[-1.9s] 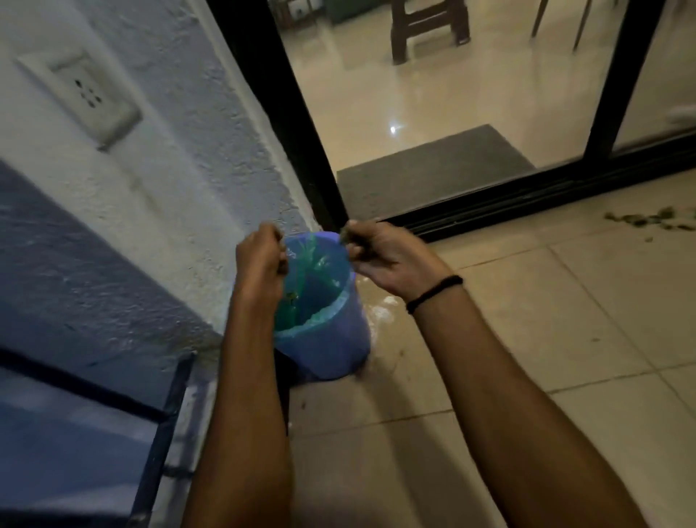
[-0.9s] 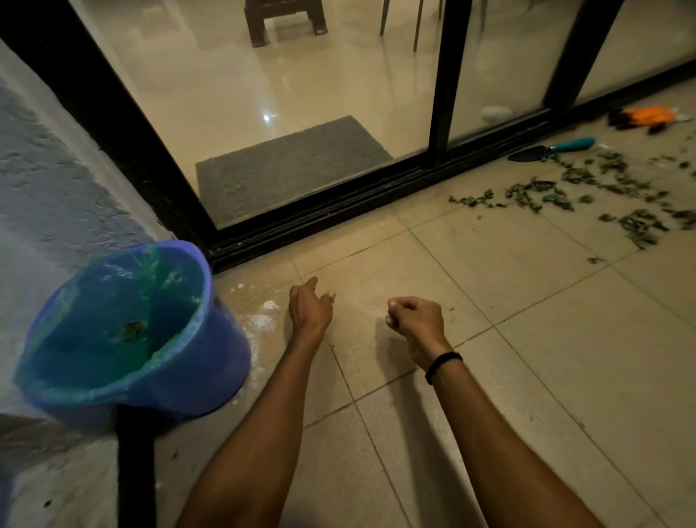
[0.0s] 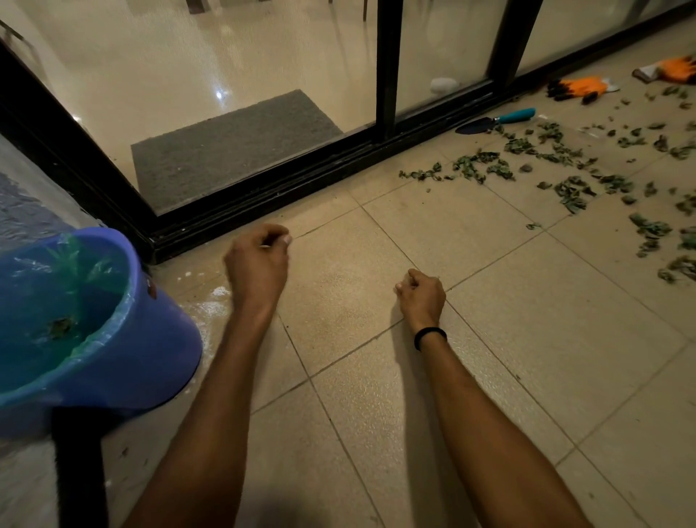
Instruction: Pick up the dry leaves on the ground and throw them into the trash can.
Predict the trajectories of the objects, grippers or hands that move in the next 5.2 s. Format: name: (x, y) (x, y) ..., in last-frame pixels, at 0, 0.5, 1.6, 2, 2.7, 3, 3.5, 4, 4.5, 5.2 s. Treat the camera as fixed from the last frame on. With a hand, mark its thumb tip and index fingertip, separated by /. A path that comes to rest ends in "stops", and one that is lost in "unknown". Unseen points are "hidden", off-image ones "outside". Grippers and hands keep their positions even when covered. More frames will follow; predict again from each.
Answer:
left hand: (285, 236)/(287, 226) (83, 284)/(69, 282) (68, 293)/(68, 286) (73, 291)/(72, 284) (47, 292)/(48, 274) (41, 291)/(20, 273) (96, 229)/(46, 191) (366, 263)/(364, 248) (390, 277)/(389, 265) (298, 214)/(297, 200)
right hand: (402, 287)/(398, 282) (399, 290)/(398, 289) (372, 287)/(371, 289) (351, 286)/(350, 287) (217, 268)/(217, 268) (121, 274)/(117, 261) (269, 263)/(277, 246) (413, 295)/(420, 287) (424, 279)/(420, 282) (358, 239)/(353, 247)

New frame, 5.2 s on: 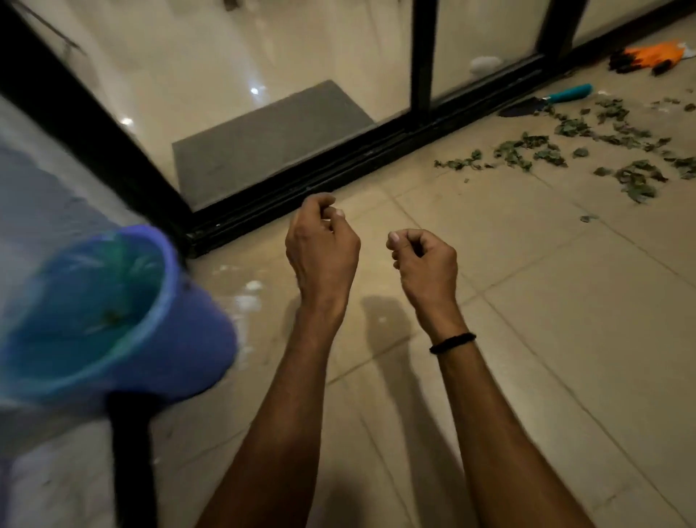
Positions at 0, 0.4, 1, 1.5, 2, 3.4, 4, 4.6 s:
left hand: (333, 210)/(332, 195) (9, 271)/(8, 252) (357, 215)/(348, 205) (569, 295)/(561, 281) (620, 288)/(621, 286) outside outside outside
right hand: (395, 235)/(390, 244) (89, 271)/(118, 266) (411, 267)/(404, 259) (641, 336)/(631, 324) outside outside outside outside

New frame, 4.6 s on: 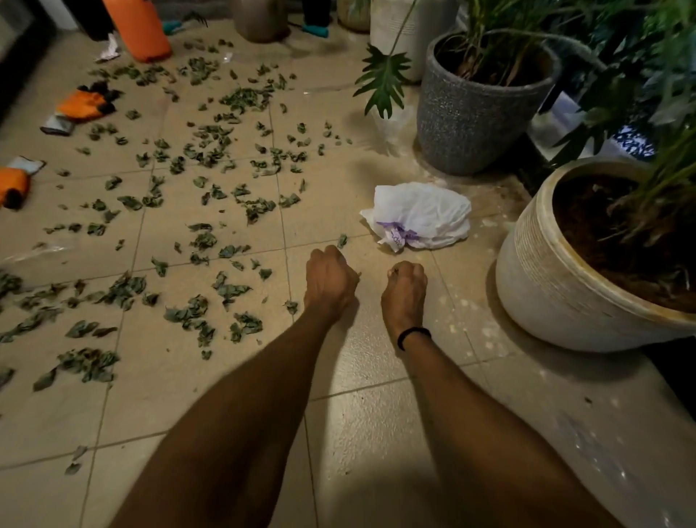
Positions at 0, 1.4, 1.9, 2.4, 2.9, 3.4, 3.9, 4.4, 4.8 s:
small bunch of dry green leaves: hidden hidden hidden hidden hidden (241, 323) (230, 339) hidden hidden
left hand: (337, 264)/(337, 259) (213, 259)/(227, 258) (210, 294)/(196, 302) (211, 340)/(179, 327) (202, 338)/(194, 335) (176, 360)/(172, 365) (128, 366)/(142, 370) (149, 364)/(153, 375) (189, 355)/(179, 361)
right hand: (396, 278)/(392, 274) (340, 295)/(331, 291) (288, 290)/(295, 298) (277, 262)/(281, 278) (263, 269)/(269, 276) (224, 325)/(245, 320) (235, 319)/(238, 331) (230, 330)/(239, 341) (228, 350)/(237, 351)

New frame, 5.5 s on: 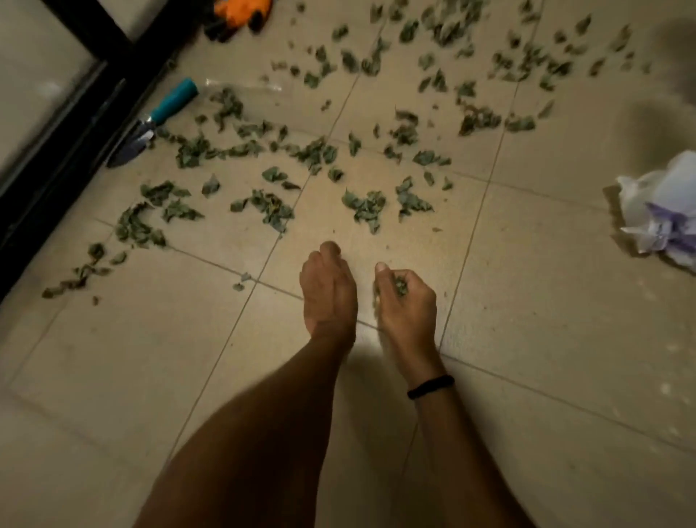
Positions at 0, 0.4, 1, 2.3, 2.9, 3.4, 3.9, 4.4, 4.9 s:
string of dry green leaves: (83, 272) (83, 272) (83, 272) (83, 272) (83, 272) (82, 270) (74, 292) (62, 297) hidden
small bunch of dry green leaves: (399, 286) (321, 276) outside hidden hidden hidden hidden hidden hidden
left hand: (339, 256)/(339, 251) (213, 277)/(218, 263) outside outside outside (50, 289)/(35, 287) (52, 317)/(51, 297) (26, 291)/(50, 301) (43, 294)/(59, 299)
right hand: (380, 260)/(375, 278) (289, 255)/(294, 281) outside outside (75, 281)/(94, 263) (138, 252)/(153, 228) (140, 237)/(139, 215) (134, 241)/(136, 236) (96, 258)/(110, 260)

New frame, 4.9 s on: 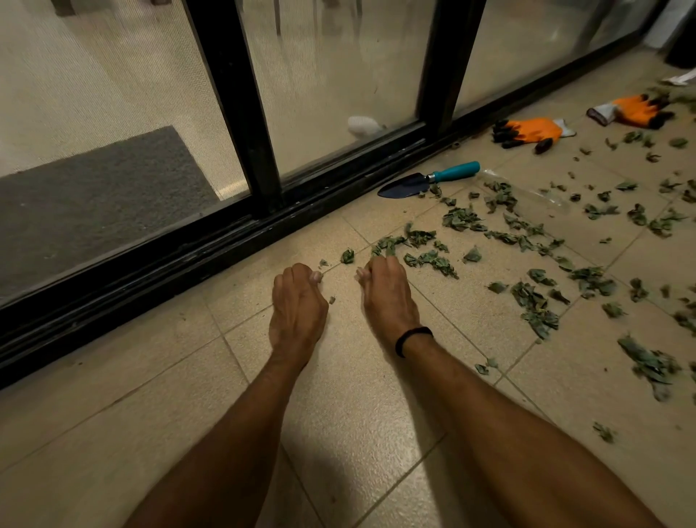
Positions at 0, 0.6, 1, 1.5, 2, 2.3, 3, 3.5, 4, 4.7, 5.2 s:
left hand: (309, 274)/(313, 283) (312, 284)/(314, 288) (325, 276)/(322, 299) (312, 267)/(301, 261) (303, 271)/(305, 278) (279, 267)/(280, 275) (258, 321)/(267, 329) (106, 407)/(81, 422) unknown
right hand: (365, 267)/(369, 274) (362, 257)/(362, 267) (360, 195)/(365, 197) (325, 229)/(329, 228) (360, 250)/(357, 248) (325, 265)/(327, 272) (378, 274)/(381, 274) (275, 315)/(266, 323) unknown

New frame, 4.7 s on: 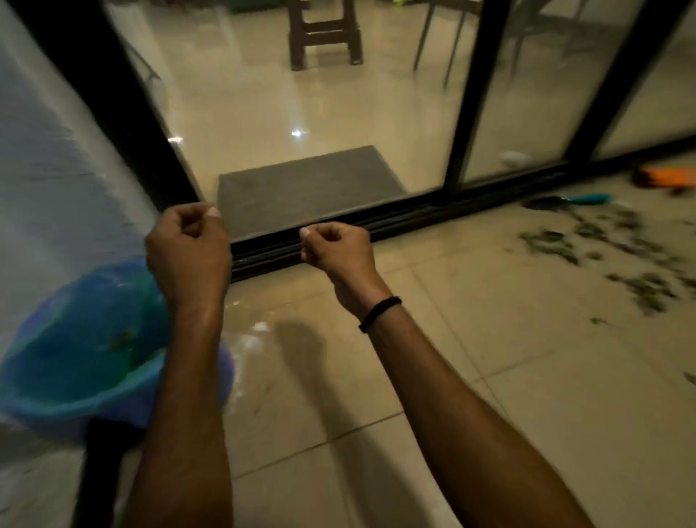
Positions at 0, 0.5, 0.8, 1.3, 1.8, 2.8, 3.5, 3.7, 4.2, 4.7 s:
cluster of dry green leaves: (647, 292) (647, 292) (647, 292) (647, 292) (647, 292) (634, 280) (596, 268) (588, 266) (578, 255) hidden
handful of dry leaf bits: hidden outside outside (682, 334) (673, 305) (668, 297) (661, 296) (659, 295) (601, 291) (680, 287)
left hand: (222, 211)/(224, 207) (530, 269)/(525, 267) (594, 311)/(590, 297) (603, 315)/(607, 319) (628, 283)/(630, 269) (626, 281)/(624, 284) (591, 270)/(592, 270) (583, 275)/(589, 267) (577, 260)/(574, 262) (601, 268)/(584, 281)
right hand: (312, 236)/(312, 244) (613, 314)/(610, 317) (690, 373)/outside (674, 329)/(682, 327) (675, 310)/(674, 306) (677, 306)/(665, 298) (687, 291)/(679, 297) (671, 303)/(662, 292) (608, 289)/(606, 290) (673, 286)/(680, 291)

